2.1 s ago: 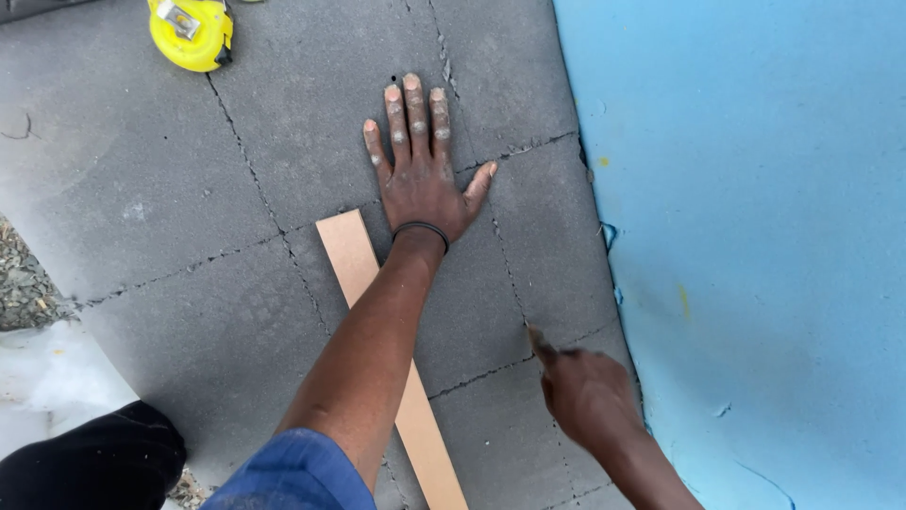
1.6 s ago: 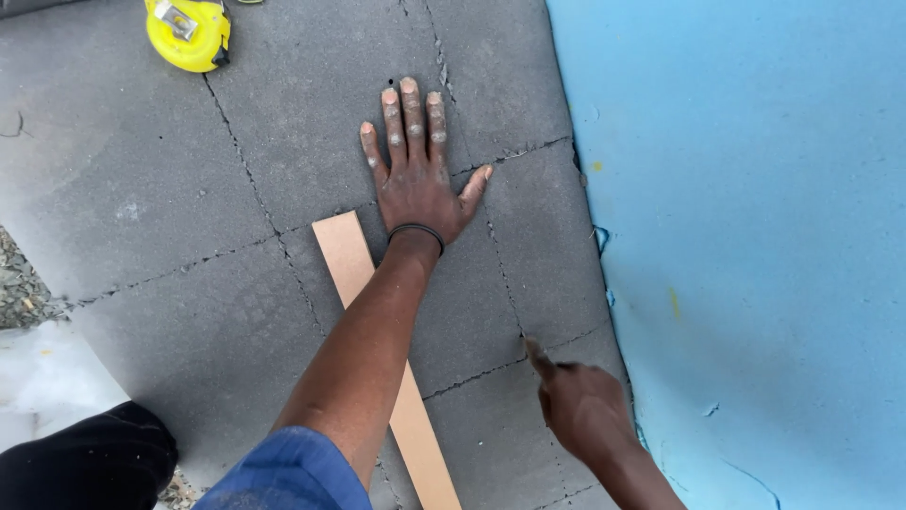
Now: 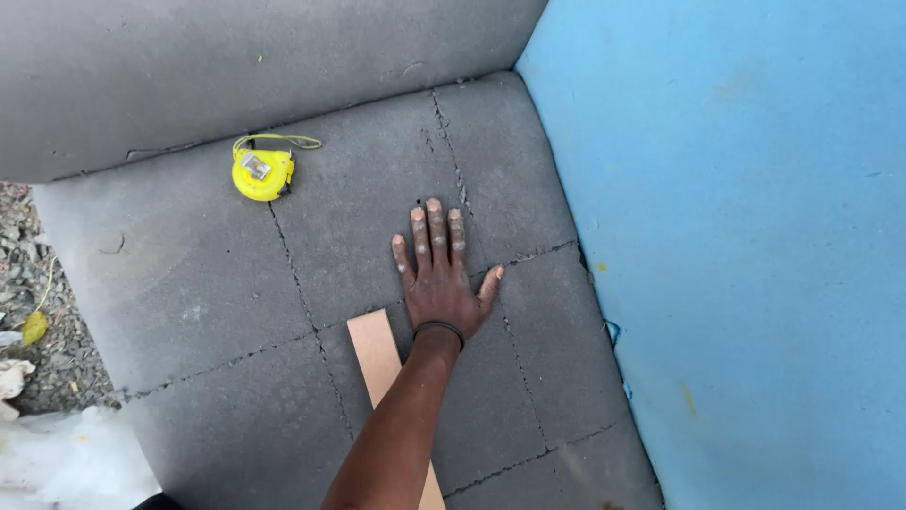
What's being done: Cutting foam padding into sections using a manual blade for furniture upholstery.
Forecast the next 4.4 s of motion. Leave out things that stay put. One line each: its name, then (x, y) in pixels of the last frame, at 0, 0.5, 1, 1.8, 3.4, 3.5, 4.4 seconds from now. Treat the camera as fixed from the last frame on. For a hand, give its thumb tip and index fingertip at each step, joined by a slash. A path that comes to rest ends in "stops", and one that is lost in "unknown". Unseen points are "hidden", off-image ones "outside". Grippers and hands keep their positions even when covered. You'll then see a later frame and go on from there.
long tan wooden plank: (378, 361) (378, 361) (378, 361) (378, 361) (385, 364) (363, 352) (254, 263)
thin metal hacksaw blade: hidden hidden (612, 443) (616, 435) hidden outside outside
left hand: (502, 267)/(455, 212) (503, 264)/(455, 211) (505, 265)/(457, 210) (484, 324)/(446, 273) outside outside (264, 397)/(193, 389)

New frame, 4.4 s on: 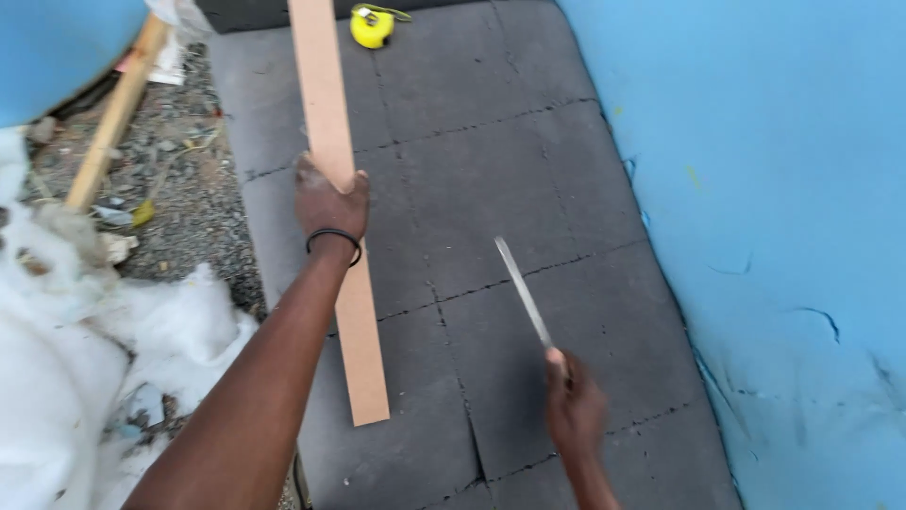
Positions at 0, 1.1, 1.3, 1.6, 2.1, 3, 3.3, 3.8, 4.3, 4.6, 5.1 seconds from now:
long tan wooden plank: (331, 156) (406, 297) stops
thin metal hacksaw blade: (527, 297) (613, 329) (612, 326) (615, 321) (593, 251) (593, 249) (570, 233) (584, 257) (578, 256) (593, 277) (598, 288)
left hand: (359, 169)/(309, 156) (573, 326)/(545, 267) stops
right hand: (554, 358)/(548, 359) (626, 381)/(632, 372) (625, 378)/(630, 371) (627, 377)/(632, 367) (625, 311)/(613, 281) (623, 288)/(606, 269) (582, 245)/(575, 234) (596, 272)/(585, 258) (591, 261)/(589, 259) (611, 293)/(604, 285) (613, 301)/(608, 299)

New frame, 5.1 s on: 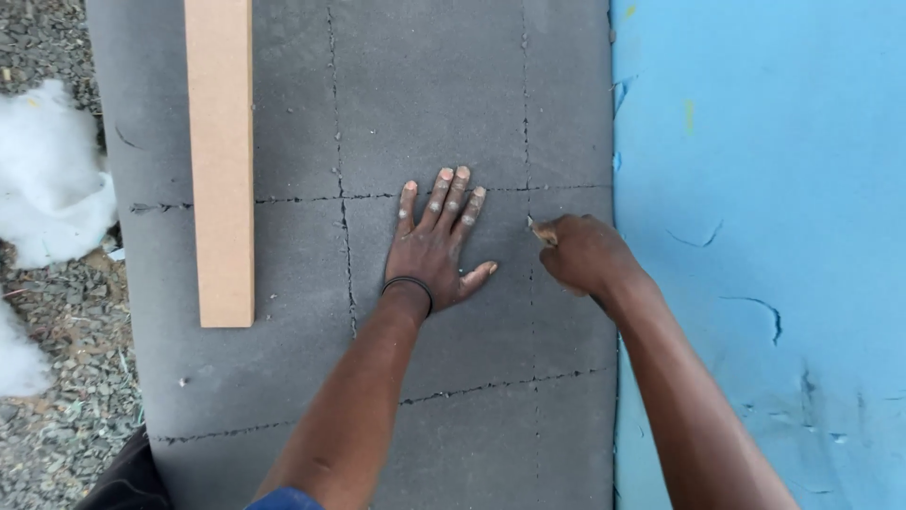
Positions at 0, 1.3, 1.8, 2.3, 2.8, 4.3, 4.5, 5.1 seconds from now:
thin metal hacksaw blade: (537, 229) (537, 273) (533, 282) (532, 298) (528, 304) (523, 322) (537, 346) (539, 369)
right hand: (549, 247)/(545, 244) (547, 285)/(531, 266) (539, 296)/(533, 277) (539, 312)/(530, 298) (538, 326)/(538, 324) (529, 345)/(526, 337) (554, 382)/(551, 367) (569, 420)/(549, 383)

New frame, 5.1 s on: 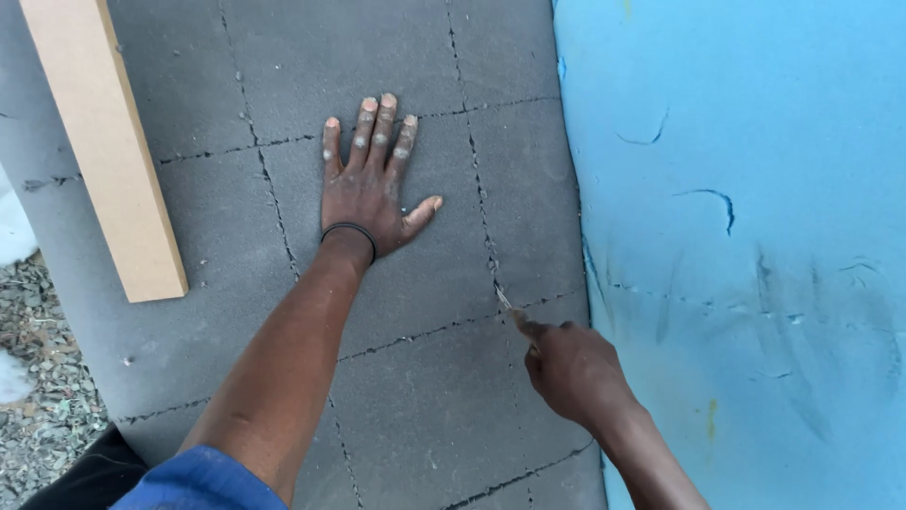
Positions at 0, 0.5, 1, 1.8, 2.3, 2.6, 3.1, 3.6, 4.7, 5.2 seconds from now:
thin metal hacksaw blade: (505, 302) (510, 320) (512, 327) (501, 331) (505, 349) (518, 372) (517, 378) (512, 384) (516, 395) (516, 402)
left hand: (441, 198)/(412, 117) (442, 199)/(413, 117) (441, 199)/(413, 117) (443, 198)/(412, 116) (443, 198)/(412, 117) (442, 198)/(413, 116) (444, 200)/(415, 119) (437, 198)/(396, 132) (501, 354)/(473, 283) (509, 356)/(477, 286)
right hand: (538, 347)/(519, 314) (541, 368)/(521, 328) (539, 370)/(519, 332) (509, 357)/(500, 319) (516, 373)/(502, 335) (548, 431)/(530, 387) (538, 428)/(527, 392) (527, 419)/(512, 374) (529, 425)/(528, 435) (526, 424)/(532, 441)

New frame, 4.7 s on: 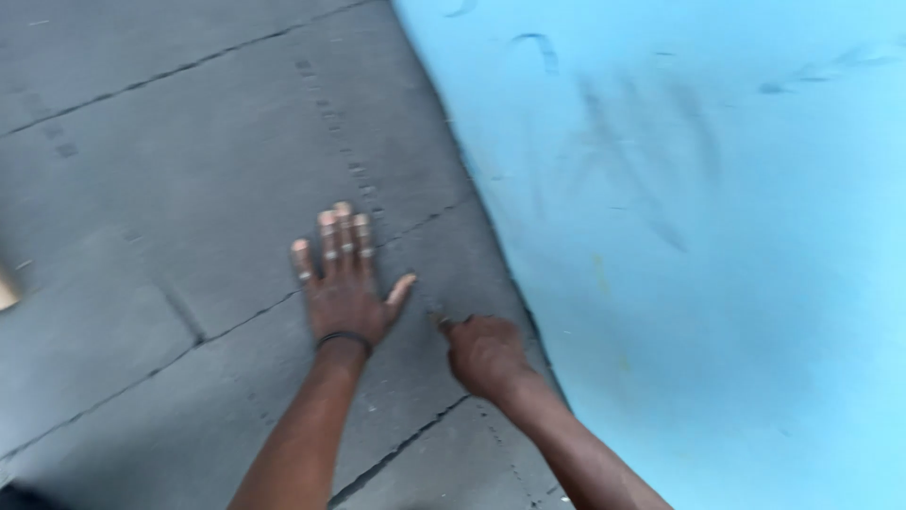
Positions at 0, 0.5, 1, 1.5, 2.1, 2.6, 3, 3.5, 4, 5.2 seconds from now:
thin metal hacksaw blade: (437, 317) (437, 323) (435, 314) (448, 332) (442, 334) (449, 344) (441, 339) (456, 361) (460, 362) (462, 377)
left hand: (413, 283)/(363, 219) (414, 280)/(362, 219) (424, 335)/(418, 283) (432, 352)/(424, 285) stops
right hand: (455, 342)/(459, 352) (451, 341)/(462, 356) (446, 330)/(446, 334) (460, 356)/(459, 345) (454, 356)/(450, 338) (461, 370)/(455, 349) (445, 370)/(440, 352) (465, 386)/(456, 364) (475, 399)/(466, 378) (477, 408)/(459, 371)

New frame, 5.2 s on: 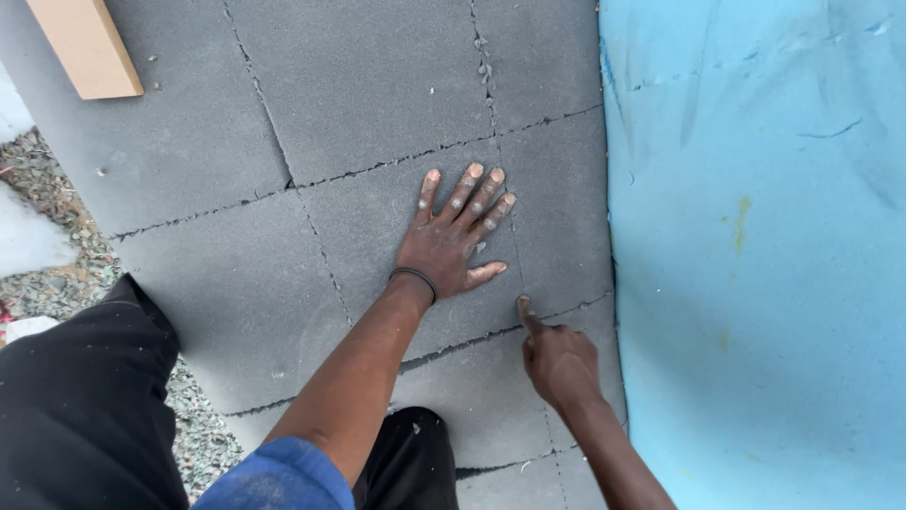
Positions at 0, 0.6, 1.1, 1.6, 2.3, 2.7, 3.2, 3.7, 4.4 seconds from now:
thin metal hacksaw blade: (524, 306) (533, 329) (533, 338) (570, 386) (564, 372) (565, 377) (558, 460) outside outside
left hand: (505, 267)/(513, 196) (505, 267)/(513, 195) (506, 268)/(514, 194) (510, 266)/(517, 192) (504, 265)/(511, 191) (473, 312)/(474, 246) (392, 452)/(385, 398) (430, 498)/(410, 422) (435, 475)/(429, 416)
right hand: (531, 340)/(522, 299) (547, 367)/(532, 324) (543, 375)/(530, 330) (523, 440)/(551, 416) (516, 425)/(546, 409) (520, 426)/(549, 410) outside/(556, 497) outside outside

